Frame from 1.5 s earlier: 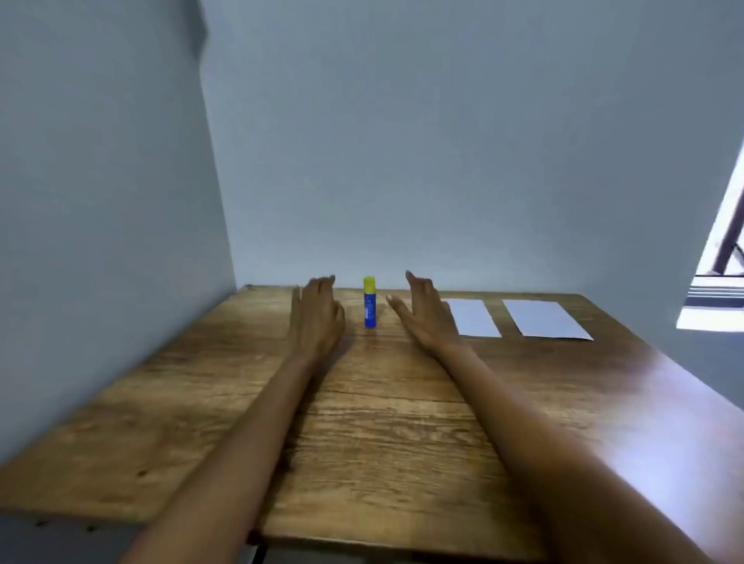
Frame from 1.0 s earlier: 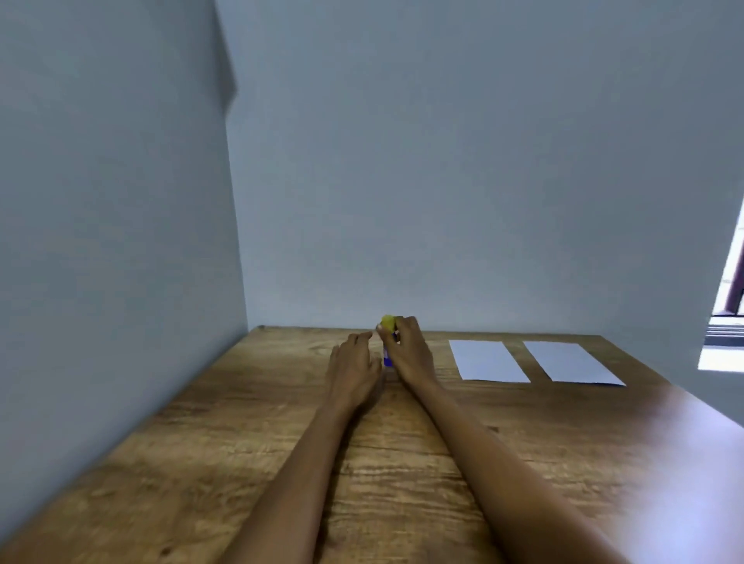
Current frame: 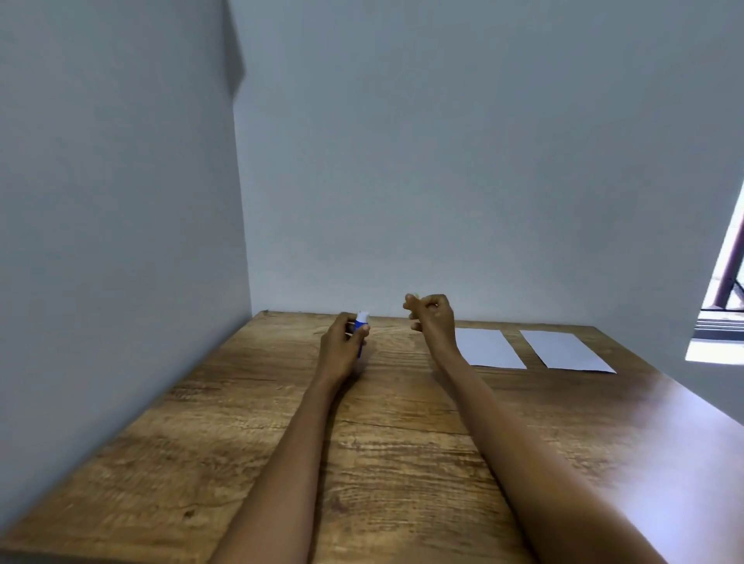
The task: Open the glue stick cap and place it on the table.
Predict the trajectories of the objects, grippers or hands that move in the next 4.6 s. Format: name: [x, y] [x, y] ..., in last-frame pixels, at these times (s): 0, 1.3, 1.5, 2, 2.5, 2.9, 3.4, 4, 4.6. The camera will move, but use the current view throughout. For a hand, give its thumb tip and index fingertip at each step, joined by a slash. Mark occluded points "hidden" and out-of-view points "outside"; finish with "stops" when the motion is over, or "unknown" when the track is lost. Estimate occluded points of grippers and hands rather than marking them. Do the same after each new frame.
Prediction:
blue glue stick: [359, 328] [363, 314] [374, 316] [375, 318] [371, 315] [381, 313] [387, 313] [374, 317] [374, 316]
left hand: [365, 325]/[363, 326] [368, 300]/[366, 299] [378, 303]/[380, 298] [385, 305]/[383, 301] [380, 303]/[379, 296] [391, 308]/[388, 299] [394, 308]/[390, 299] [380, 305]/[376, 299] [379, 305]/[374, 302]
right hand: [408, 294]/[416, 303] [374, 321]/[361, 326] [385, 322]/[375, 339] [383, 320]/[357, 332] [381, 321]/[365, 331] [387, 320]/[369, 323] [393, 318]/[378, 325] [387, 315]/[367, 335] [386, 312]/[377, 339]

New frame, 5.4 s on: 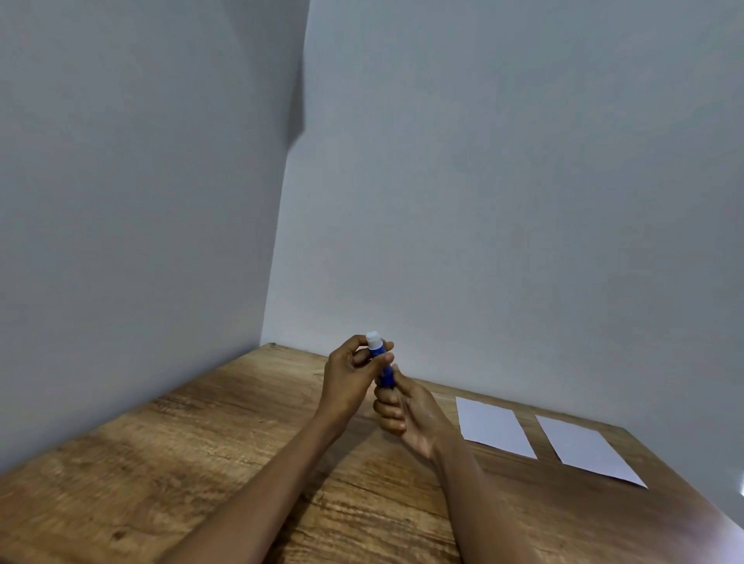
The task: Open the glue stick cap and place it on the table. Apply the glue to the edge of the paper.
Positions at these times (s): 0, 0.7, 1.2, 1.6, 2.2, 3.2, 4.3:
blue glue stick: [381, 361] [376, 360] [354, 371] [353, 383] hidden [355, 396] [355, 396]
white paper sheet: [494, 427] [494, 427] [494, 427] [494, 427] [494, 427] [482, 410] [378, 478]
left hand: [390, 355]/[386, 345] [385, 349]/[381, 343] [365, 371]/[355, 368] [370, 385]/[356, 380] [377, 372]/[381, 367] [479, 426]/[478, 416] [308, 446]/[314, 448]
right hand: [390, 362]/[378, 385] [388, 358]/[373, 384] [347, 395]/[348, 386] [359, 406]/[355, 406] [456, 408]/[454, 394] [523, 413]/[530, 418] [380, 413]/[384, 425]

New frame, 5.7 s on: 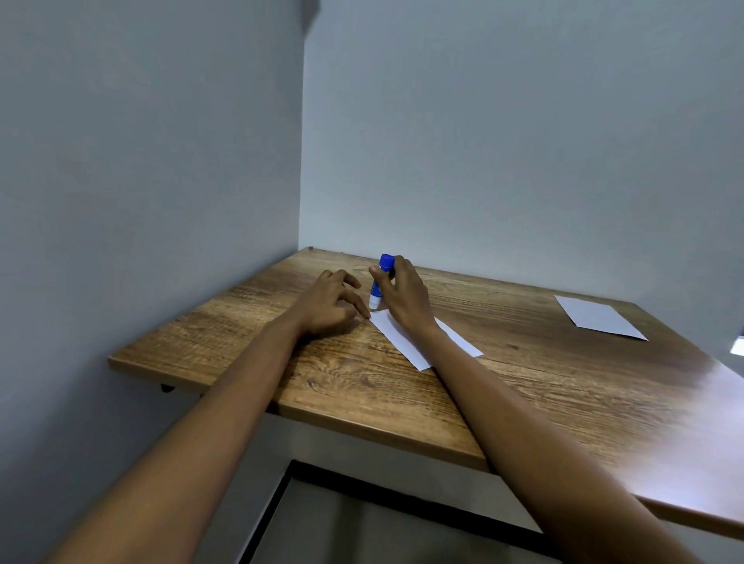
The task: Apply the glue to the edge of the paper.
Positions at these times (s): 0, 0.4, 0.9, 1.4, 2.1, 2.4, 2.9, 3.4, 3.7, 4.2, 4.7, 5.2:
blue glue stick: [380, 283] [375, 286] [400, 285] [440, 278] [422, 283] [425, 285] [446, 294] [464, 286] [459, 283] [441, 277] [448, 285] [467, 298]
white paper sheet: [414, 345] [414, 345] [414, 345] [414, 345] [425, 339] [422, 334] [412, 325] [421, 327] [436, 316] stops
left hand: [353, 310]/[370, 315] [353, 311]/[371, 316] [357, 315]/[374, 319] [358, 303]/[367, 304] [410, 326]/[411, 309] [404, 321]/[399, 305] [394, 315]/[377, 303] [428, 322]/[432, 317] [433, 315]/[433, 312] [428, 316]/[436, 306] [427, 316]/[433, 307] [427, 315]/[429, 305]
right hand: [372, 266]/[384, 276] [366, 272]/[377, 281] [391, 269]/[402, 281] [439, 261]/[444, 274] [412, 267]/[426, 277] [413, 270]/[428, 281] [435, 277]/[454, 295] [459, 267]/[471, 291] [452, 266]/[465, 286] [431, 260]/[443, 273] [438, 267]/[454, 283] [456, 276]/[472, 299]

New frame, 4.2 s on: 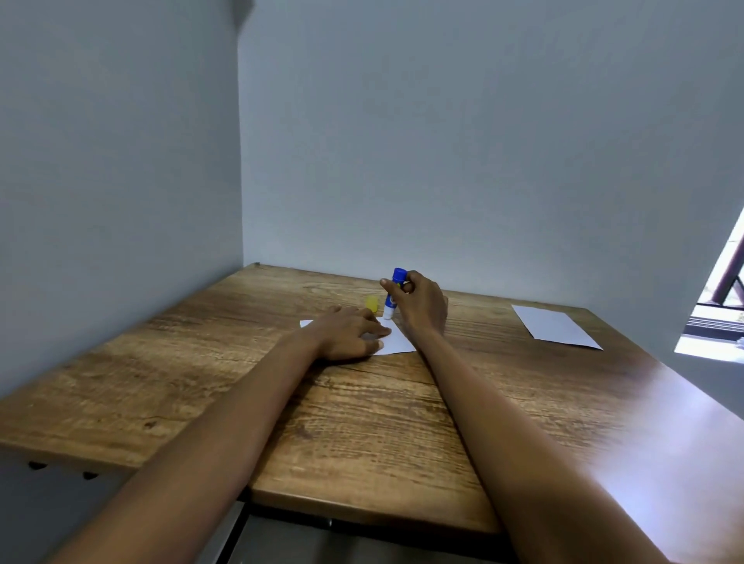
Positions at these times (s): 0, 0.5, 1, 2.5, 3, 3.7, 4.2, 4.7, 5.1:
blue glue stick: [394, 293] [401, 302] [421, 318] [417, 316] [436, 309] [415, 301] [413, 306] [427, 325] [440, 340]
white paper sheet: [389, 338] [389, 339] [389, 339] [385, 338] [362, 354] [390, 361] [398, 362] stops
left hand: [381, 339]/[389, 326] [380, 338]/[387, 326] [379, 338]/[383, 324] [380, 341]/[380, 327] [364, 325]/[387, 332] [392, 348]/[394, 334] [396, 348]/[391, 336] [392, 343]/[378, 333] [390, 343]/[372, 337]
right hand: [382, 276]/[396, 289] [390, 284]/[408, 300] [408, 294]/[425, 318] [404, 297]/[420, 314] [429, 285]/[445, 314] [406, 282]/[420, 299] [400, 287]/[418, 304] [414, 302]/[433, 324] [429, 314]/[451, 339]

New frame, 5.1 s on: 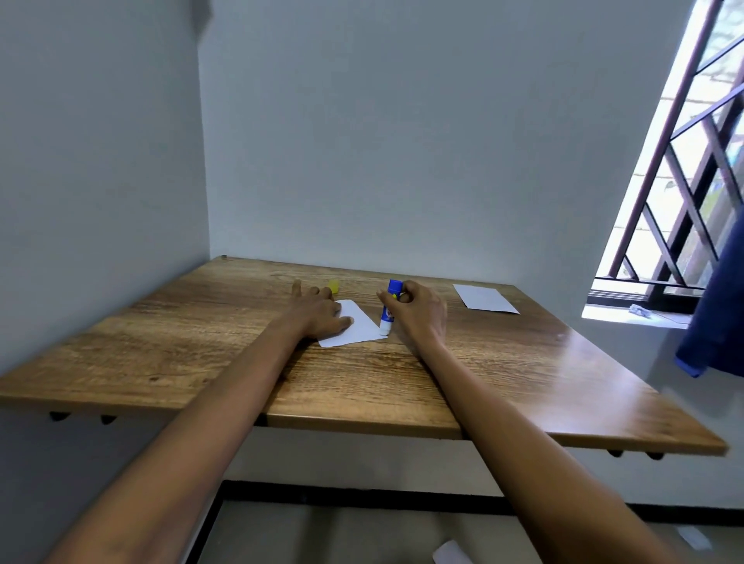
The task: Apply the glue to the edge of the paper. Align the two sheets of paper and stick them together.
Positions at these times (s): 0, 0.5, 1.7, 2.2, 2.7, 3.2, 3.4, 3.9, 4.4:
blue glue stick: [389, 308] [396, 302] [367, 268] [370, 275] stops
white paper sheet: [485, 299] [485, 299] [485, 299] [485, 299] [485, 299] [479, 293] [477, 289] [471, 275] [408, 303]
left hand: [349, 316]/[335, 313] [349, 315]/[334, 315] [357, 248]/[372, 258] [362, 254]/[365, 261] [380, 267]/[385, 252] [478, 276]/[473, 284] [470, 282]/[469, 282] [450, 280]/[447, 280] [378, 248]/[366, 262]
right hand: [380, 288]/[398, 307] [386, 284]/[397, 299] [359, 275]/[361, 270] [358, 283]/[367, 281] [432, 288]/[427, 275] [488, 299]/[497, 296] [489, 300]/[494, 297] [492, 286]/[485, 263] [424, 275]/[426, 288]

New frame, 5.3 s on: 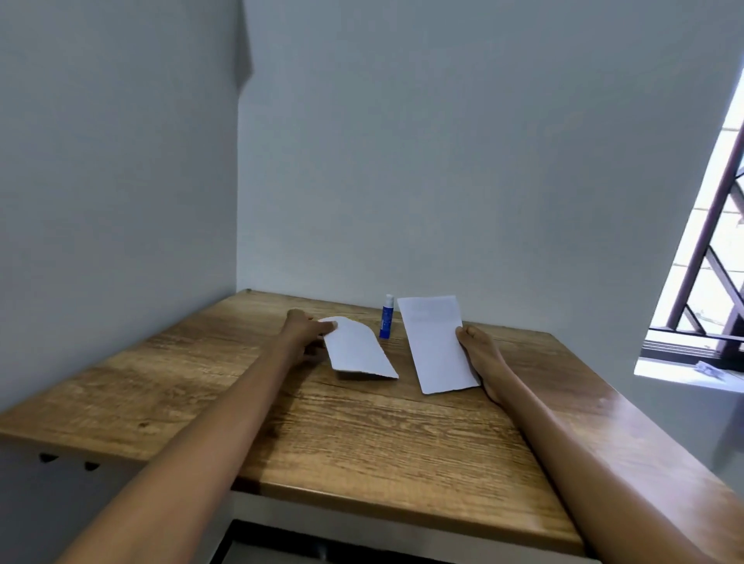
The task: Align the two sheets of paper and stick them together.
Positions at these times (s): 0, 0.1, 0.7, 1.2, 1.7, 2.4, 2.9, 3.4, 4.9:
white paper sheet: [356, 348] [358, 345] [377, 362] [355, 351] [356, 322] hidden hidden [352, 296] hidden
white paper sheet: [437, 344] [437, 345] [383, 307] [387, 319] [397, 309] [386, 324] stops
left hand: [336, 328]/[325, 327] [337, 321]/[322, 316] [350, 310]/[357, 315] [352, 308]/[358, 310] [348, 309]/[352, 311] [352, 315]/[354, 317] stops
right hand: [457, 327]/[447, 342] [456, 329]/[447, 343] [406, 300]/[399, 305] [406, 310]/[400, 318] [419, 307]/[413, 317] [409, 313]/[403, 319] stops

